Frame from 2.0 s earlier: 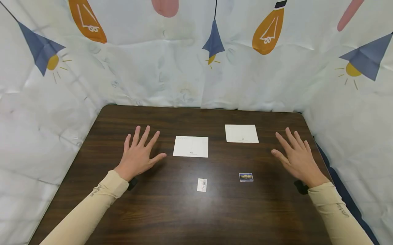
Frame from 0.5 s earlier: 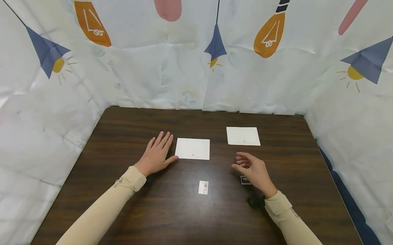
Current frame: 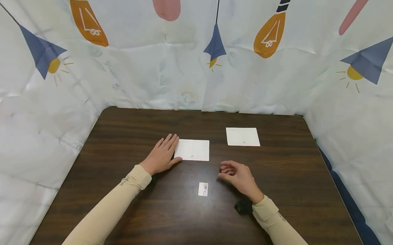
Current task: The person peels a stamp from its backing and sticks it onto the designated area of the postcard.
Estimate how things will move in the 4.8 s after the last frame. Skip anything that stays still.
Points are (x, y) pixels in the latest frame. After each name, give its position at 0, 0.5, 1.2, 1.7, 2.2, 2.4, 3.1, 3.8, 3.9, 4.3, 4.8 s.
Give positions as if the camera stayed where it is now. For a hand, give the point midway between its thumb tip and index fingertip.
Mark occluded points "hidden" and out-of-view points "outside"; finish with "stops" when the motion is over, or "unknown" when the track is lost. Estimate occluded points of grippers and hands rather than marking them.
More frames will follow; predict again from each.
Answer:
white stamp with red floral print: (203, 189) (203, 189) (203, 189) (203, 189) (204, 190) (204, 190) (206, 189) (208, 183) (208, 181) (210, 176) (211, 172)
right hand: (214, 172) (201, 182) (196, 188) (197, 189) (197, 190) (197, 190) (200, 188) (203, 182) (204, 181) (206, 175) (207, 171)

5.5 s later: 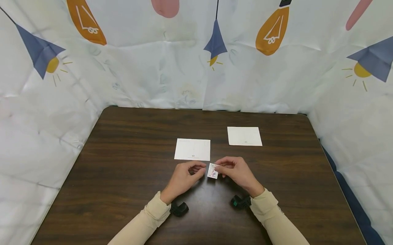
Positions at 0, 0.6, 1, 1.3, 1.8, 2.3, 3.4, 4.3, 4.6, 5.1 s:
left hand: (200, 170) (203, 170) (203, 168) (203, 167) (206, 169) (211, 173) (205, 171) stops

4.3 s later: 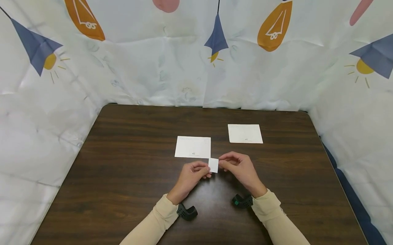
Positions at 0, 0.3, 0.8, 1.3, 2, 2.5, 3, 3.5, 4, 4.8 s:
right hand: (213, 163) (211, 166) (209, 168) stops

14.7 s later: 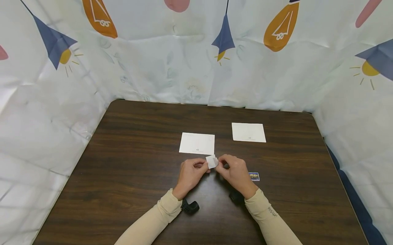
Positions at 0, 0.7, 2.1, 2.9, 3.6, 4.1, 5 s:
small white backing paper: (216, 161) (216, 161) (218, 164) (215, 172) (213, 176) stops
right hand: (214, 165) (214, 164) (216, 167) (212, 175) (211, 179) (211, 180) (212, 171)

